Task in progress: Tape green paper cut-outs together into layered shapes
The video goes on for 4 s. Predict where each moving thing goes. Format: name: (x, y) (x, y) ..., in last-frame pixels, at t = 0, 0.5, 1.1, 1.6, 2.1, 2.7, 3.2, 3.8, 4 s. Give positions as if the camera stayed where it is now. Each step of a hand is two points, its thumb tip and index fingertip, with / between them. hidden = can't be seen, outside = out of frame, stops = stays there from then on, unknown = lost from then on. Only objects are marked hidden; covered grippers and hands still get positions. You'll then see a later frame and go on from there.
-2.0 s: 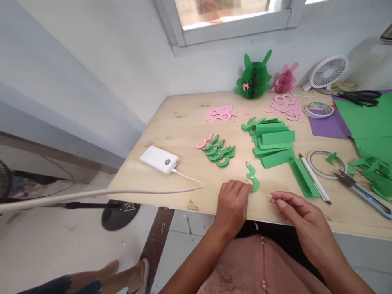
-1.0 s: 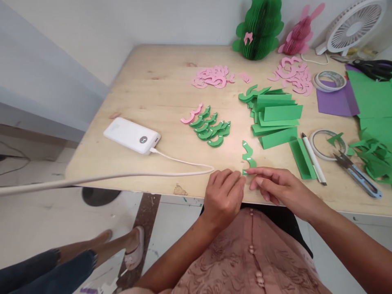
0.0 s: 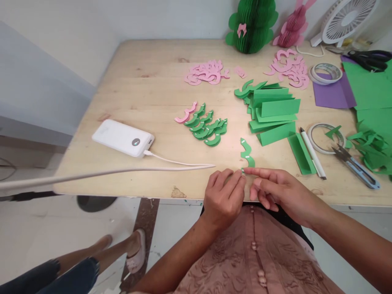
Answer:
left hand: (241, 186)/(247, 180) (240, 186)/(247, 181) (240, 187)/(246, 184) (240, 188)/(245, 185) (239, 188)/(245, 184) (238, 189)/(244, 186) (240, 190)/(242, 186) (239, 191)/(239, 189) (239, 190)/(239, 188)
right hand: (251, 182)/(240, 170) (250, 188)/(241, 170) (249, 191)/(240, 170) (250, 190)/(241, 170) (250, 190)/(239, 170) (253, 190)/(241, 169) (251, 188)/(240, 170) (250, 190)/(240, 169) (253, 187)/(241, 169)

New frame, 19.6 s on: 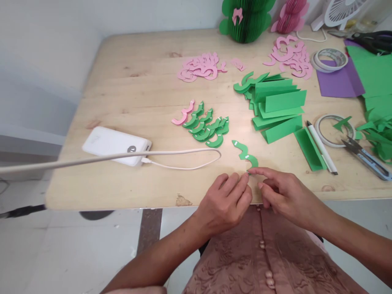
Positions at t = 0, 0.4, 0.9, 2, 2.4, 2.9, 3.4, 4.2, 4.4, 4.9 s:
right hand: (261, 187)/(245, 172) (261, 184)/(245, 172) (260, 184)/(246, 172) (260, 184)/(248, 174) (262, 184)/(248, 175) (262, 183)/(248, 175) (262, 183)/(248, 174) (267, 187)/(252, 173) stops

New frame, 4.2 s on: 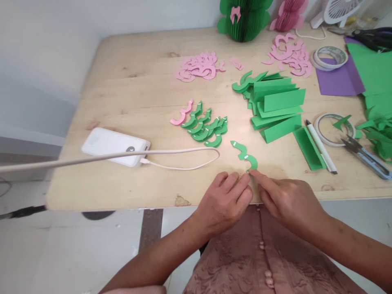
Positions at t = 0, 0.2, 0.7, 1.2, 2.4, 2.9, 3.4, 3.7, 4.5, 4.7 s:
left hand: (245, 193)/(246, 193) (245, 193)/(245, 193) (245, 194)/(245, 193) (245, 194)/(245, 193) (250, 192)/(254, 181) (247, 188)/(253, 186) (247, 182)/(252, 181) (247, 184)/(249, 177) (239, 199)/(245, 186) (238, 199)/(245, 186)
right hand: (265, 187)/(251, 173) (266, 186)/(252, 172) (267, 186)/(254, 173) (266, 186)/(253, 173) (273, 188)/(262, 176) (266, 168)/(253, 156) (264, 180)/(251, 167) (271, 183)/(261, 172) (252, 173)/(240, 163) (250, 175)/(239, 164)

